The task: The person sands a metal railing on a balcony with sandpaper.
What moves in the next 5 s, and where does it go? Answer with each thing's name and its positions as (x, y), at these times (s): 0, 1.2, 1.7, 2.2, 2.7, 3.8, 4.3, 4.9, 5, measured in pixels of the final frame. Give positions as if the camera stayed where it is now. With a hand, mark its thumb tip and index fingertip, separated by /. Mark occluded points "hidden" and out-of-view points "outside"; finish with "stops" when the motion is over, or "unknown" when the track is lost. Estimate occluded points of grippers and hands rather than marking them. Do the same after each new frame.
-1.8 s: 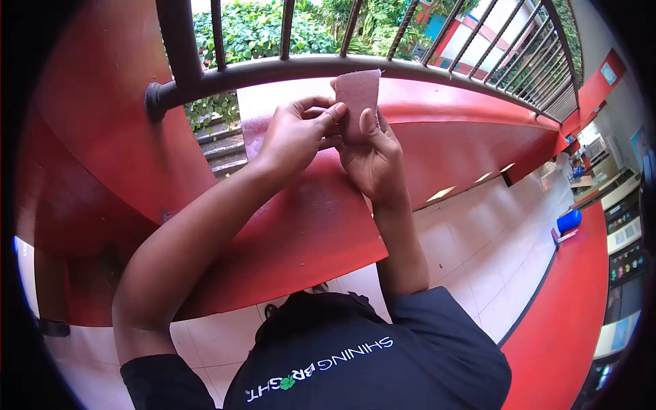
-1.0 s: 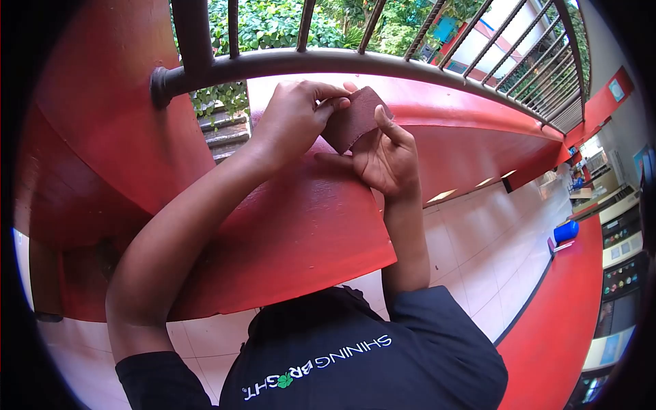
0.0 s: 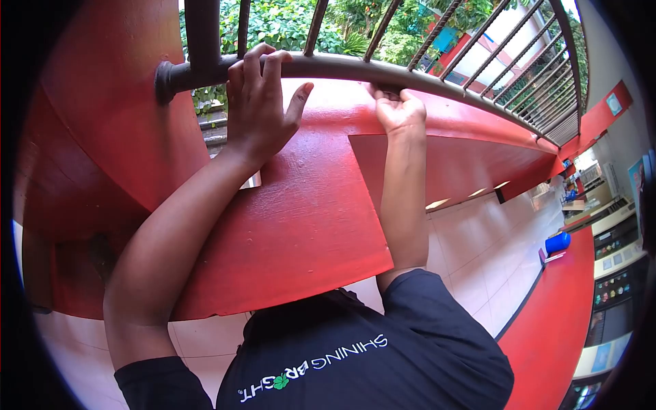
reddish-brown sandpaper with printed backing: (386, 89) (385, 91) (365, 85) (352, 84) (434, 99) (388, 85) (448, 98) (438, 94) (392, 83)
left hand: (306, 87)/(288, 57) (291, 88)/(267, 56) (287, 79)/(267, 34) (280, 39)/outside (300, 62)/(281, 48) (318, 46)/(290, 34) (319, 50)/(289, 35) stops
right hand: (402, 87)/(391, 72) (398, 85)/(387, 70) (386, 86)/(373, 72) (373, 83)/(360, 68) (444, 100)/(438, 82) (399, 80)/(399, 68) (449, 88)/(447, 76) (451, 99)/(449, 83) (406, 85)/(404, 71)

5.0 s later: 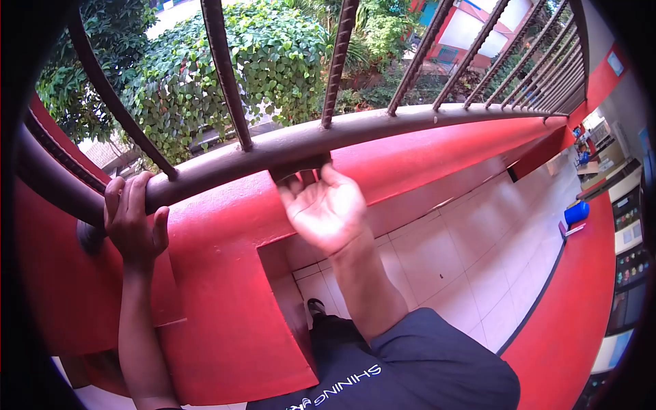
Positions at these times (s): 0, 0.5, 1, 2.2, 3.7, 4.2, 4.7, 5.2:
reddish-brown sandpaper with printed backing: (299, 167) (387, 142) (458, 126) (428, 135) (312, 154) (341, 155) (401, 130) (347, 158)
left hand: (169, 205)/(144, 172) (171, 206)/(146, 172) (171, 208)/(147, 174) (169, 208)/(145, 173) (171, 206)/(145, 169) (172, 213)/(146, 171) (172, 222)/(142, 181) (167, 225)/(135, 196)
right hand: (325, 160)/(314, 142) (419, 132)/(410, 117) (464, 119)/(458, 102) (443, 131)/(433, 113) (373, 127)/(367, 110) (365, 142)/(353, 125) (389, 139)/(396, 118) (311, 177)/(323, 144)

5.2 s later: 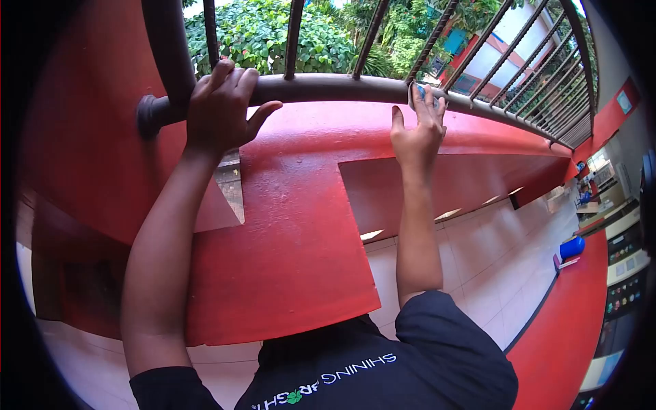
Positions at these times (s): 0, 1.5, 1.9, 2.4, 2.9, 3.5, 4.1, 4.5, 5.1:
reddish-brown sandpaper with printed backing: (426, 97) (320, 98) (359, 91) (368, 94) (361, 99) (317, 209) (324, 159) (320, 131) (391, 104)
left hand: (277, 103)/(250, 74) (190, 96)/(146, 78) (192, 97)/(146, 77) (191, 97)/(148, 77) (184, 101)/(145, 79) (302, 163)/(317, 168) (321, 168)/(325, 165) (310, 164)/(318, 160) (194, 93)/(149, 74)
right hand: (397, 108)/(411, 85) (341, 135)/(322, 93) (369, 134)/(353, 85) (359, 108)/(361, 82) (354, 120)/(357, 104) (326, 229)/(330, 223) (288, 212)/(322, 135) (315, 173)/(321, 124) (366, 117)/(367, 89)

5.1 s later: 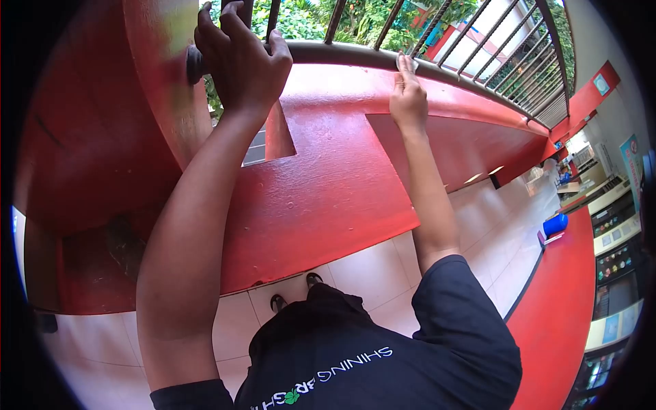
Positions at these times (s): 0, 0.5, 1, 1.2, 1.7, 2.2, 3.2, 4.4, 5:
reddish-brown sandpaper with printed backing: (409, 65) (345, 53) (358, 47) (331, 51) (308, 42) (298, 42) (323, 53) (359, 52) (331, 54)
left hand: (275, 29)/(240, 3) (283, 48)/(246, 16) (275, 49)/(248, 20) (273, 49)/(247, 20) (261, 44)/(235, 21) (244, 47)/(222, 22) (241, 49)/(224, 22) stops
right hand: (389, 74)/(390, 53) (351, 73)/(344, 51) (355, 64)/(350, 44) (335, 79)/(320, 59) (313, 55)/(304, 37) (295, 58)/(292, 39) (327, 75)/(325, 49) (356, 72)/(354, 49) (336, 75)/(322, 51)

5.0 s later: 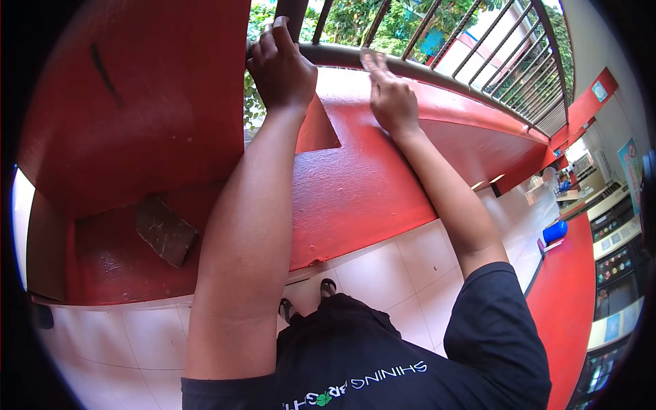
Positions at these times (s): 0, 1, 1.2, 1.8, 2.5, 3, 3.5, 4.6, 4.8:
left hand: (293, 43)/(281, 19) (293, 46)/(282, 21) (293, 48)/(282, 23) (288, 53)/(281, 25) (289, 56)/(284, 26) (291, 52)/(284, 23) (292, 56)/(286, 26) (293, 50)/(286, 22) (294, 51)/(286, 22)
right hand: (376, 79)/(364, 56) (379, 68)/(376, 57) (381, 66)/(382, 61) (375, 64)/(376, 59) (380, 67)/(383, 57) (382, 71)/(385, 64) (383, 67)/(383, 57) (370, 78)/(377, 58) (370, 79)/(377, 52)

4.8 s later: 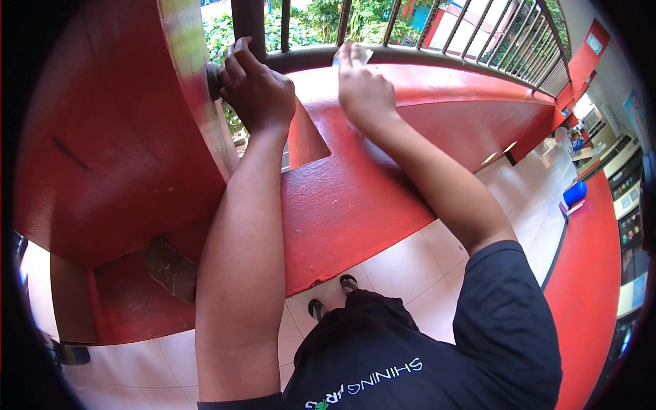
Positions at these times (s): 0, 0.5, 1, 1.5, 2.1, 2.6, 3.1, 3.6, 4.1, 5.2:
reddish-brown sandpaper with printed backing: (353, 56) (312, 53) (319, 51) (325, 50) (378, 32) (374, 46) (381, 45) (387, 53) (408, 117) (316, 53)
dark worn sandpaper piece: (170, 269) (170, 269) (170, 269) (170, 269) (170, 269) (170, 269) (170, 269) (170, 269) (170, 269) (379, 60)
left hand: (261, 65)/(245, 38) (260, 67)/(246, 38) (258, 67)/(244, 38) (262, 64)/(247, 37) (258, 68)/(246, 39) (258, 70)/(240, 43) (256, 71)/(240, 44) (258, 71)/(241, 45) (398, 145)/(391, 116) (305, 73)/(298, 56)
right hand: (350, 74)/(352, 44) (329, 65)/(308, 41) (336, 67)/(310, 44) (340, 66)/(322, 45) (381, 37)/(372, 33) (386, 52)/(369, 40) (385, 47)/(372, 36) (403, 59)/(387, 50) (414, 124)/(401, 115) (376, 71)/(375, 47)

